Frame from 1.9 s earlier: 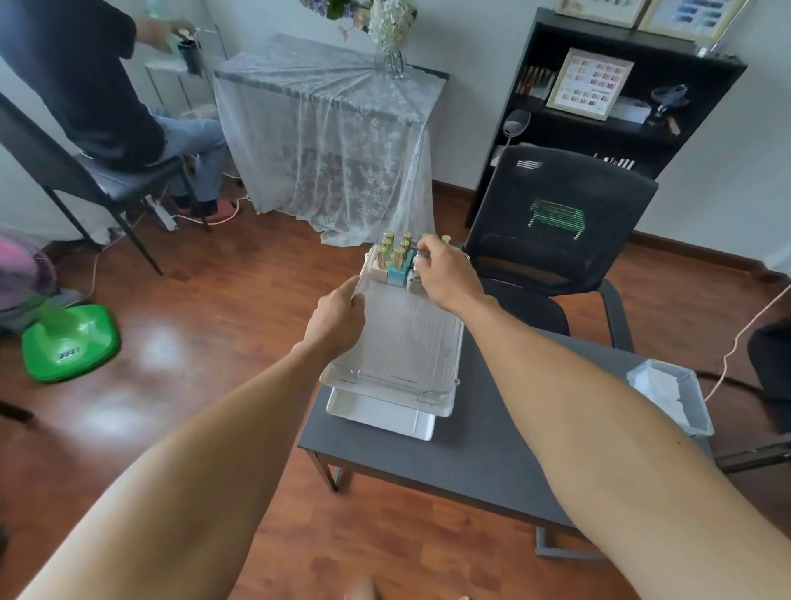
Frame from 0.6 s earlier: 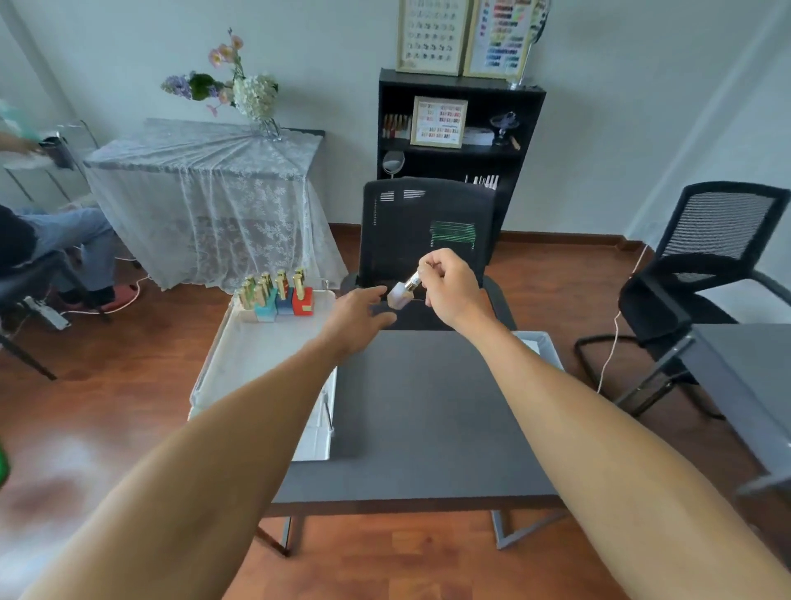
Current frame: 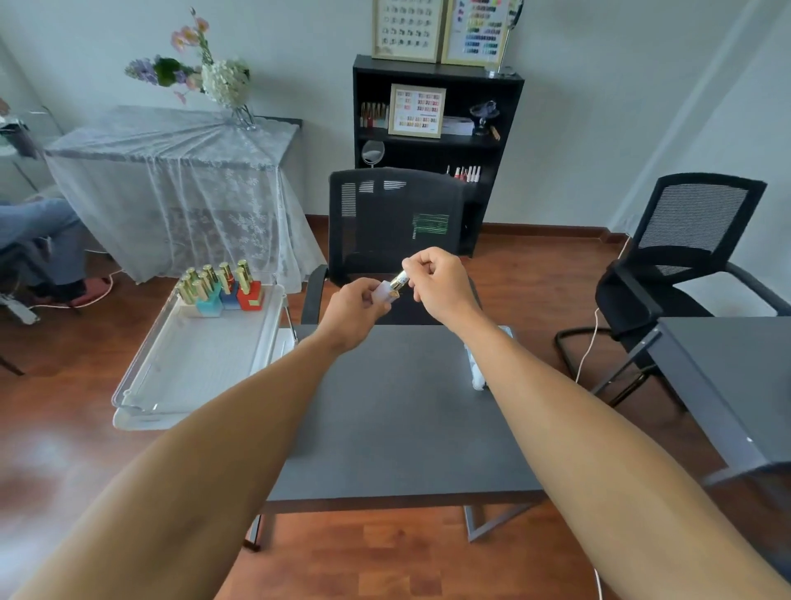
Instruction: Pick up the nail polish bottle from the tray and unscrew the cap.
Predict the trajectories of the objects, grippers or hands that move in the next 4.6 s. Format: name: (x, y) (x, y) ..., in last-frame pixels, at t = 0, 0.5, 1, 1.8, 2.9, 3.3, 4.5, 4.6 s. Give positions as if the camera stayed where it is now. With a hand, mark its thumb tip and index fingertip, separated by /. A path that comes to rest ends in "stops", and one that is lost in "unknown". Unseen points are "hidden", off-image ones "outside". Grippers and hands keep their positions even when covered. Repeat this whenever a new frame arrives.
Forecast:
pale lilac nail polish bottle: (383, 293) (377, 299) (366, 306) (363, 294) (361, 291) (361, 291) (367, 283) (368, 283)
gold nail polish cap with brush: (400, 280) (393, 287) (386, 296) (382, 282) (398, 266) (396, 263) stops
left hand: (390, 298)/(386, 290) (383, 303)/(375, 317) (373, 309)/(370, 320) (368, 298)/(367, 304) (366, 296)/(363, 291) (365, 300)/(361, 289) (370, 292)/(367, 280) (370, 292)/(367, 281)
right hand: (411, 261)/(411, 268) (402, 274)/(400, 283) (398, 294)/(388, 288) (393, 278)/(388, 279) (399, 263)/(397, 270) (400, 243)/(415, 276) (398, 234)/(410, 270) (402, 236)/(412, 270)

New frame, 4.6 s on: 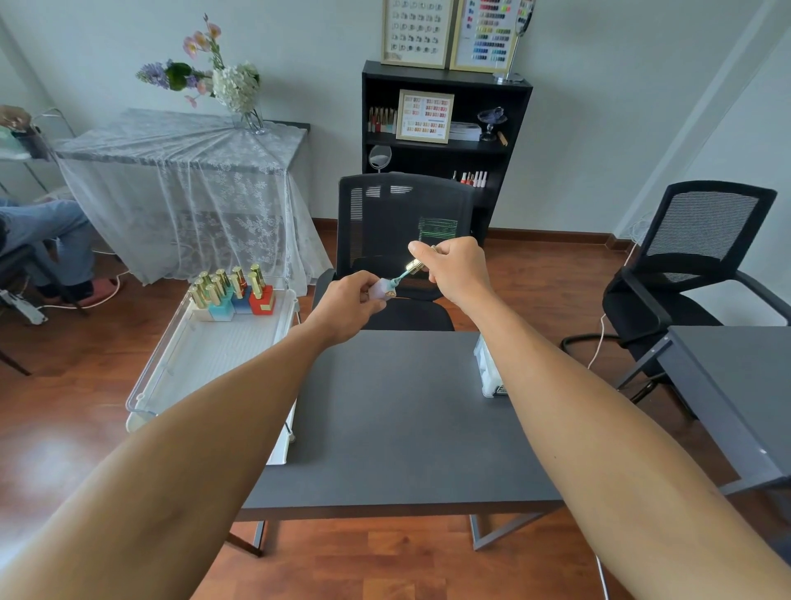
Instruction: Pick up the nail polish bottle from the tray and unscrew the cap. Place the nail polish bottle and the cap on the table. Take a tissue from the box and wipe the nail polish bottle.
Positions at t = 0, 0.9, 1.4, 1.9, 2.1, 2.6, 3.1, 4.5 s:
pale lilac nail polish bottle: (382, 289) (393, 329) (396, 366) (402, 373) (406, 371) (423, 366) (420, 372) (415, 338)
gold nail polish cap with brush: (414, 265) (439, 320) (440, 365) (439, 376) stops
left hand: (384, 298)/(380, 287) (398, 334)/(394, 328) (401, 373)/(396, 366) (406, 376)/(403, 371) (409, 375)/(406, 370) (426, 372)/(423, 365) (422, 377)/(420, 372) (421, 341)/(414, 335)
right hand: (417, 243)/(427, 277) (436, 325)/(438, 318) (443, 373)/(441, 368) (443, 386)/(439, 379) (450, 387)/(445, 371) (512, 350)/(505, 344) (511, 357)/(509, 364) (492, 296)/(493, 283)

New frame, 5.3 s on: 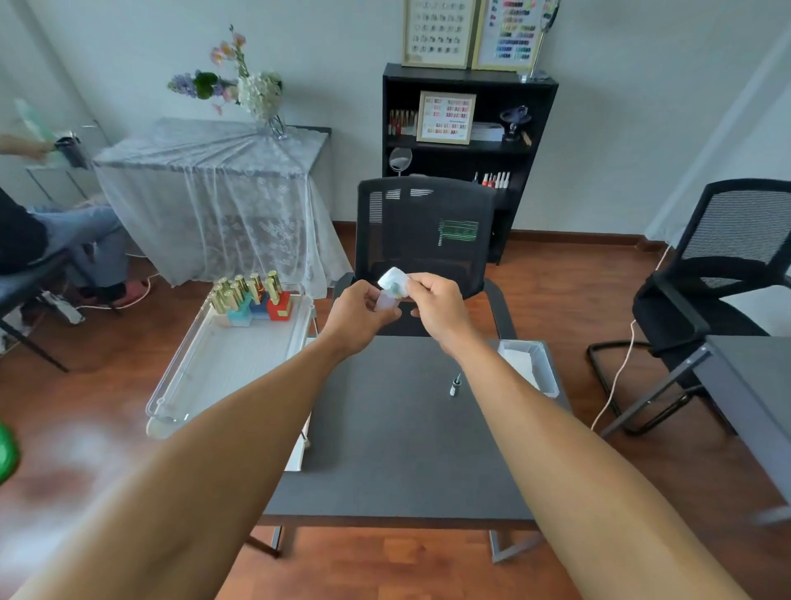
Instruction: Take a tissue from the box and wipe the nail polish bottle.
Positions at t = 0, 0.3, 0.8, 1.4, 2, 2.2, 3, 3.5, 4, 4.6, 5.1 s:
pale lilac nail polish bottle: (386, 301) (388, 303) (400, 296) (398, 300) (409, 296) (411, 297) (411, 298) (402, 294) (406, 295) (404, 288) (399, 289)
small white tissue: (394, 281) (400, 287) (411, 277) (415, 286) (422, 281) (425, 284) (421, 284) (438, 275) (420, 275) (432, 262) (403, 263)
left hand: (401, 304)/(383, 304) (397, 298)/(383, 305) (412, 294)/(402, 298) (408, 304)/(397, 300) (417, 299)/(412, 297) (419, 307)/(410, 298) (422, 296)/(420, 301) (408, 301)/(398, 289) (413, 302)/(405, 295) (417, 301)/(403, 286) (411, 296)/(406, 295)
right hand: (413, 284)/(396, 287) (416, 291)/(404, 301) (430, 287)/(422, 303) (430, 289)/(417, 297) (442, 286)/(427, 296) (443, 288)/(431, 297) (437, 286)/(428, 294) (457, 286)/(444, 297) (436, 289)/(424, 296) (449, 274)/(437, 282) (421, 273)/(411, 280)

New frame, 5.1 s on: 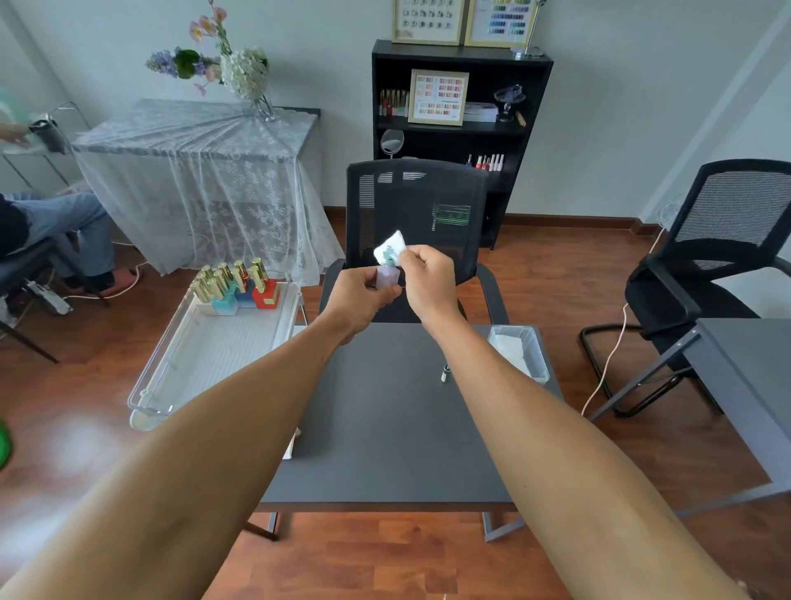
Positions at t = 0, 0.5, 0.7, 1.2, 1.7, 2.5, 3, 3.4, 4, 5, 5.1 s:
pale lilac nail polish bottle: (387, 276) (380, 280) (383, 274) (390, 276) (388, 275) (384, 279) (380, 284) (372, 286) (376, 293) (365, 323) (364, 322)
small white tissue: (391, 249) (403, 262) (419, 250) (405, 252) (408, 261) (427, 268) (413, 269) (402, 271) (390, 271) (393, 305) (395, 305)
left hand: (399, 282)/(395, 281) (395, 290)/(385, 288) (399, 287)/(381, 276) (404, 270)/(391, 280) (394, 269)/(383, 277) (393, 284)/(381, 273) (387, 283)/(377, 277) (378, 286)/(365, 285) (381, 285)/(372, 294) (372, 321)/(359, 322) (371, 320)/(357, 321)
right hand: (409, 259)/(398, 266) (421, 273)/(410, 283) (438, 259)/(424, 264) (421, 264)/(408, 271) (425, 268)/(415, 273) (443, 280)/(429, 286) (429, 278)/(417, 275) (420, 278)/(407, 278) (410, 276)/(401, 282) (411, 314)/(405, 310) (412, 315)/(406, 311)

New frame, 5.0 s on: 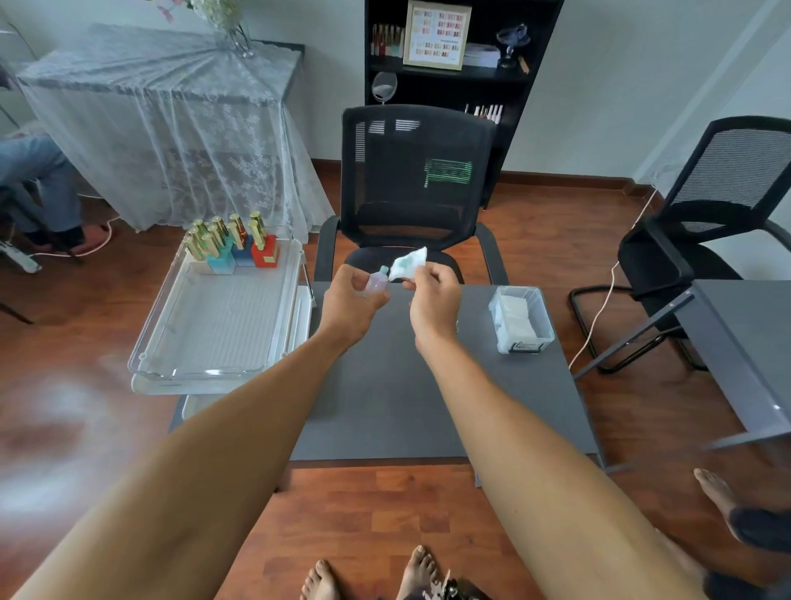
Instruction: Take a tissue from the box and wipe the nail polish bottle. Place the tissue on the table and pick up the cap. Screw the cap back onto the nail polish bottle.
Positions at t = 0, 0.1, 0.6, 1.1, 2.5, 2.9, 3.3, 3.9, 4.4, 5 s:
pale lilac nail polish bottle: (377, 282) (376, 282) (376, 335) (388, 348) (379, 269) (377, 257) (382, 255) (392, 253) (387, 249) (386, 248)
gold nail polish cap with brush: (452, 335) (452, 335) (452, 335) (452, 335) (429, 227) (417, 223) (419, 230) (416, 241) stops
small white tissue: (407, 264) (409, 263) (409, 348) (418, 379) stops
left hand: (385, 280)/(370, 281) (383, 279)/(369, 280) (384, 341)/(379, 334) (393, 350)/(390, 346) (386, 277)/(385, 264) (388, 259)/(385, 248) (392, 258)/(389, 245) (400, 257)/(404, 245) (395, 252)/(400, 237) (394, 252)/(398, 234)
right hand: (425, 273)/(418, 269) (426, 274)/(420, 270) (423, 357)/(424, 350) (449, 372)/(445, 367) (436, 225)/(432, 222) (426, 219)/(421, 218) (426, 223)/(422, 221) (423, 224)/(431, 246) (428, 221)/(434, 245) (426, 221)/(432, 229)

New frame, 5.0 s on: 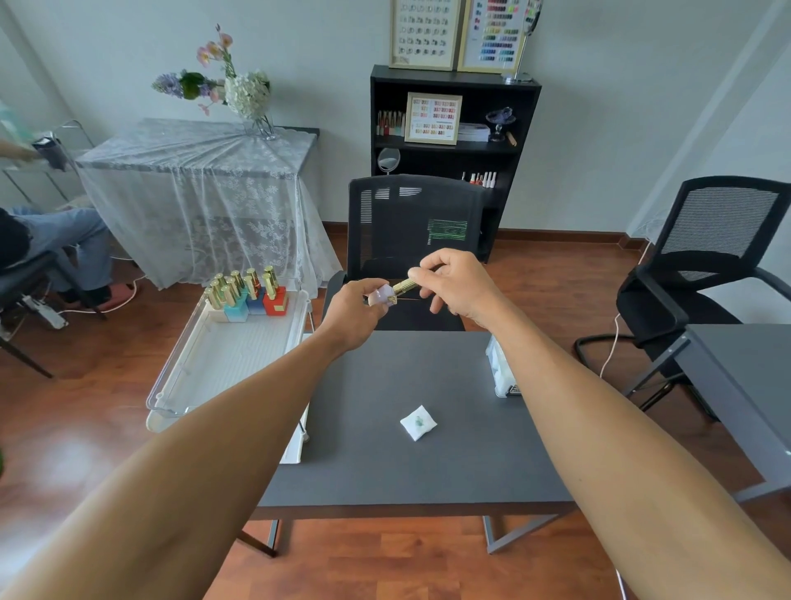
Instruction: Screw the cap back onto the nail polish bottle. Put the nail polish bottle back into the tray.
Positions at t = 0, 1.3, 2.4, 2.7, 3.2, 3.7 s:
pale lilac nail polish bottle: (382, 296) (378, 298) (280, 307) (247, 311) (240, 311) (238, 313)
gold nail polish cap with brush: (404, 286) (403, 288) (297, 292) (261, 297) (243, 297) (238, 296)
left hand: (389, 298)/(393, 283) (387, 300)/(394, 290) (243, 330)/(226, 309) (196, 344)/(187, 320) (175, 351)/(182, 322) (173, 348)/(179, 321)
right hand: (415, 271)/(421, 278) (415, 284)/(416, 285) (309, 278)/(305, 283) (272, 287)/(267, 292) (243, 287)/(250, 293) (234, 286)/(244, 284)

